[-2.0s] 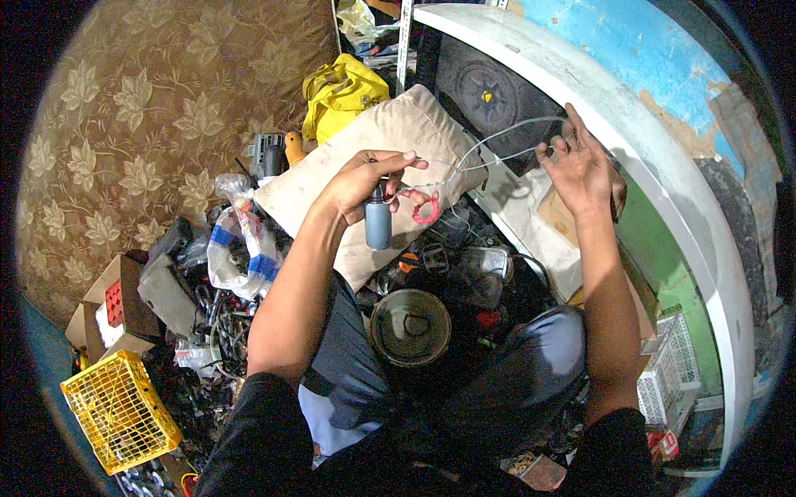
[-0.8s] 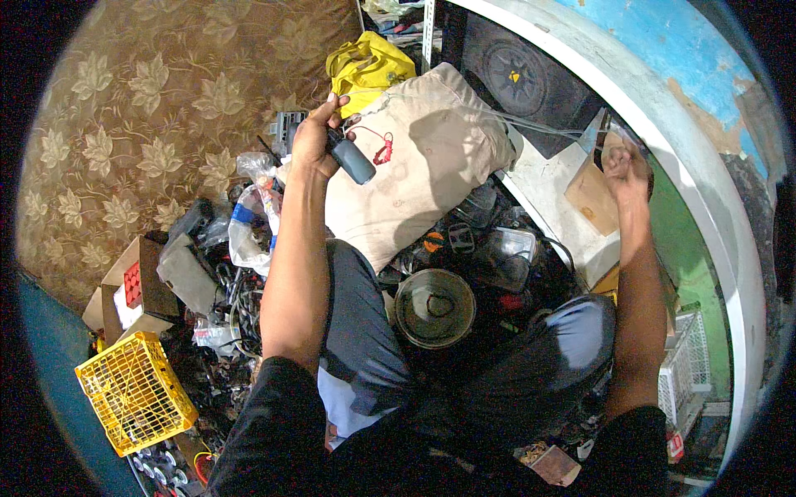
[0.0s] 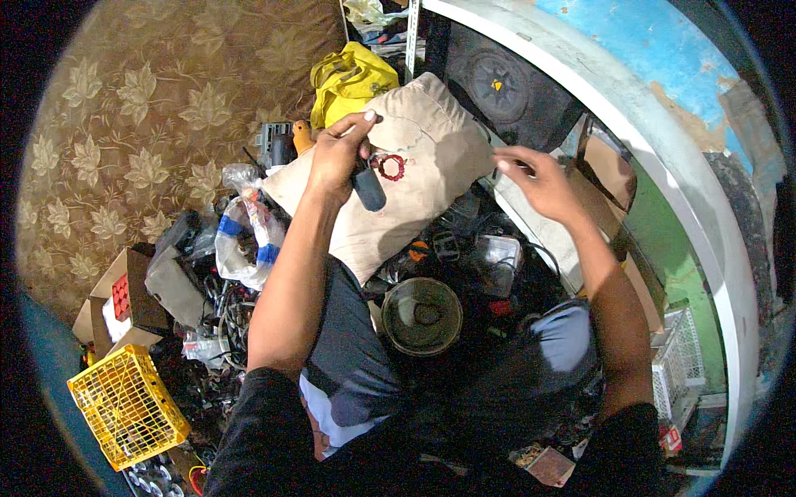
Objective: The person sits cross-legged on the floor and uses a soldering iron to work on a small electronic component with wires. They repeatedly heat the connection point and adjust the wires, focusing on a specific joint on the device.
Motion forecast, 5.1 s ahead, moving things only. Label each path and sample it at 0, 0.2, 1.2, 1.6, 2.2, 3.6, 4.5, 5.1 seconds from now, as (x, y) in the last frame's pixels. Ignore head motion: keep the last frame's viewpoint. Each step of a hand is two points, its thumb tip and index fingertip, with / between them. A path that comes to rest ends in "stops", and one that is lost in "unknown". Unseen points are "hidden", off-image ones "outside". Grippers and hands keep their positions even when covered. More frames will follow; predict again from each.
small grey cylindrical motor with grey and red wires: (368, 188) (394, 197) (424, 211) (418, 210) (437, 199) (445, 202) (381, 188) (326, 177)
left hand: (371, 115)/(379, 123) (406, 119)/(415, 133) (449, 143)/(455, 150) (442, 139)/(447, 145) (445, 142)/(440, 141) (467, 153)/(468, 156) (405, 116)/(404, 122) (310, 106)/(317, 113)
right hand: (503, 167)/(501, 156) (479, 156)/(470, 146) (469, 163)/(467, 167) (490, 157)/(489, 160) (499, 171)/(485, 171) (476, 166)/(470, 158) (570, 118)/(558, 130) (553, 163)/(560, 174)

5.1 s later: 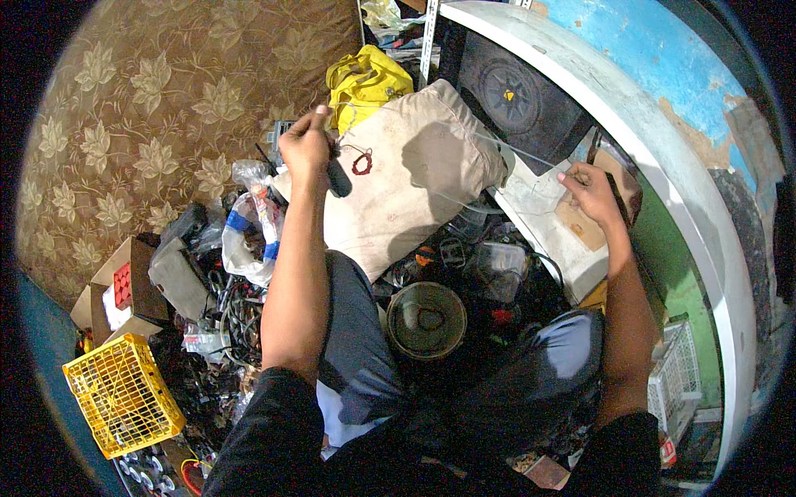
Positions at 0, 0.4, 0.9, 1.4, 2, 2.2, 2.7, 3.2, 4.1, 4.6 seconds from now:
small grey cylindrical motor with grey and red wires: (338, 179) (337, 181) (407, 206) (445, 227) (463, 204) (464, 204) (472, 211) (471, 223) (412, 195) (364, 188)
left hand: (326, 108)/(332, 115) (319, 110)/(327, 118) (430, 132)/(433, 142) (476, 170)/(476, 173) (463, 165)/(460, 161) (463, 167)/(459, 164) (475, 172)/(473, 171) (487, 175)/(488, 175) (442, 144)/(437, 148) (375, 115)/(376, 126)
right hand: (560, 175)/(566, 185) (562, 236)/(567, 238) (481, 177)/(472, 159) (495, 174)/(494, 178) (507, 192)/(497, 193) (507, 193)/(496, 193) (483, 186)/(490, 182) (480, 183)/(478, 177) (582, 140)/(566, 149) (578, 169)/(582, 179)

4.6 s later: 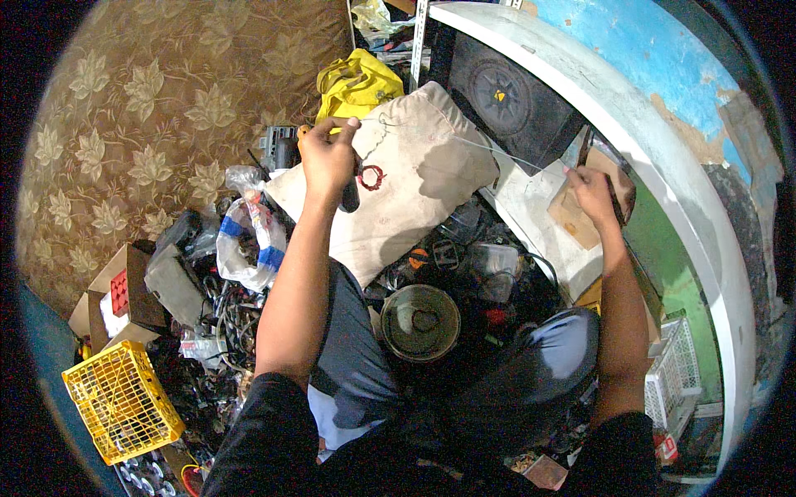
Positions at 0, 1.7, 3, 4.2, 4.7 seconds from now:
small grey cylindrical motor with grey and red wires: (351, 194) (417, 222) (340, 199) (401, 243) (402, 238)
left hand: (359, 122)/(360, 132) (439, 149)/(443, 160) (360, 127)/(359, 135) (463, 189)/(454, 204) (448, 177)/(448, 199)
right hand: (565, 167)/(569, 177) (502, 177)/(505, 192) (624, 174)/(627, 168) (468, 215)/(469, 210) (479, 181)/(470, 169)

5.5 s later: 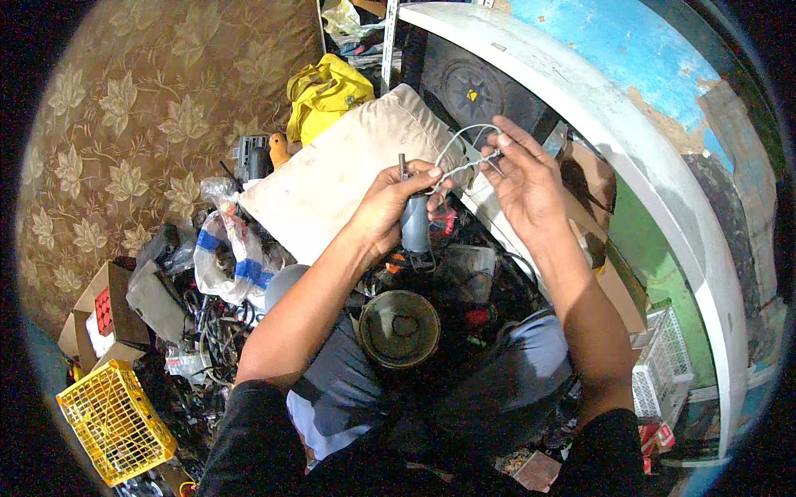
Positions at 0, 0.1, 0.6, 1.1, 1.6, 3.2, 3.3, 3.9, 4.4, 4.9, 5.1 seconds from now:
small grey cylindrical motor with grey and red wires: (415, 225) (409, 216) (397, 213) (367, 186) (366, 197) (403, 227) (402, 227) (393, 226) (367, 207) (339, 190) (320, 181)
left hand: (437, 169)/(441, 180) (426, 161)/(431, 172) (411, 154)/(410, 167) (353, 132)/(363, 135) (360, 141)/(377, 145) (434, 173)/(427, 179) (433, 173)/(426, 180) (425, 171)/(419, 179) (381, 144)/(382, 153) (339, 131)/(340, 135) (314, 126)/(316, 131)
right hand: (504, 140)/(496, 123) (499, 143)/(487, 123) (517, 134)/(517, 126) (508, 169)/(503, 172) (536, 159)/(532, 178) (468, 181)/(468, 155) (472, 179)/(475, 149) (484, 176)/(470, 167) (568, 139)/(533, 123) (582, 150)/(562, 146) (615, 142)/(591, 126)

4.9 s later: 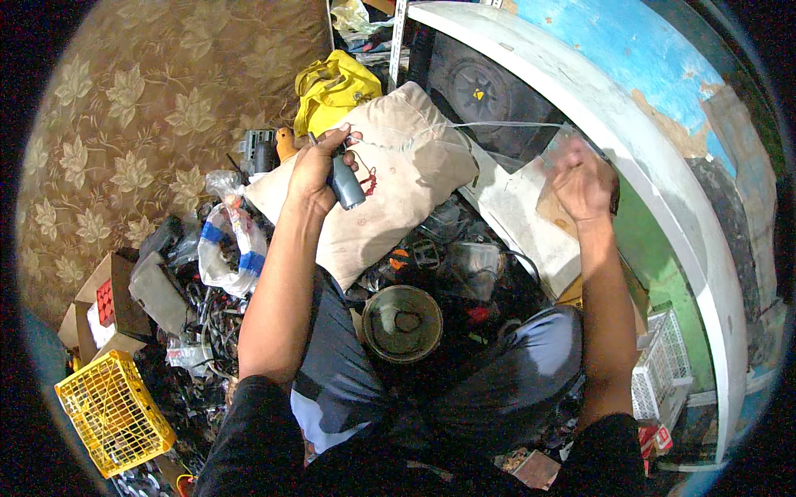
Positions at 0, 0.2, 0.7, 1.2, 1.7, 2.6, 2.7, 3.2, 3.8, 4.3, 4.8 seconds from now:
small grey cylindrical motor with grey and red wires: (346, 184) (327, 175) (299, 168) (299, 172) (393, 205) (381, 216) (383, 220) (385, 208) (396, 207) (403, 212) (396, 210)
left hand: (347, 126)/(347, 129) (322, 121)/(323, 125) (274, 124)/(280, 127) (276, 126)/(281, 130) (397, 141)/(396, 145) (420, 170)/(417, 155) (420, 169)/(418, 162) (388, 144)/(391, 147) (391, 143)/(398, 146) (398, 141)/(422, 148) (401, 144)/(423, 143)
right hand: (586, 149)/(566, 145) (618, 142)/(595, 125) (602, 144)/(593, 126) (534, 213)/(530, 206) (440, 181)/(436, 173) (477, 174)/(476, 173) (476, 175)/(477, 174) (495, 175)/(487, 182) (485, 160)/(466, 160) (483, 155)/(467, 150) (489, 165)/(479, 171)

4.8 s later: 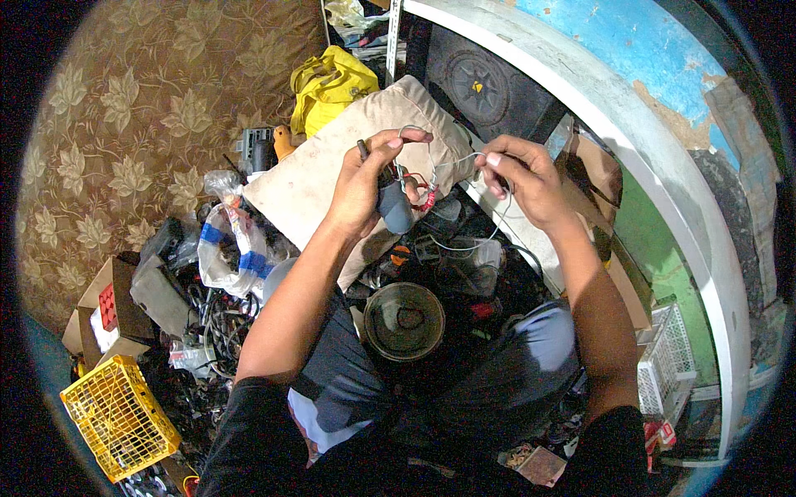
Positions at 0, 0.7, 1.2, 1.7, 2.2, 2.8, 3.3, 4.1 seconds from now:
small grey cylindrical motor with grey and red wires: (394, 207) (403, 221) (408, 230) (404, 228) (401, 224) (373, 196) (321, 176) (312, 203)
left hand: (398, 139)/(421, 138) (425, 160)/(443, 163) (436, 172)/(452, 179) (428, 166)/(449, 173) (413, 158)/(444, 157) (361, 127)/(394, 117) (306, 107)/(328, 90) (308, 140)/(337, 132)
right hand: (489, 160)/(479, 166) (459, 176)/(455, 180) (444, 185)/(437, 184) (459, 174)/(447, 168) (482, 154)/(471, 149) (595, 125)/(570, 97) (623, 154)/(621, 135) (514, 201)/(508, 184)

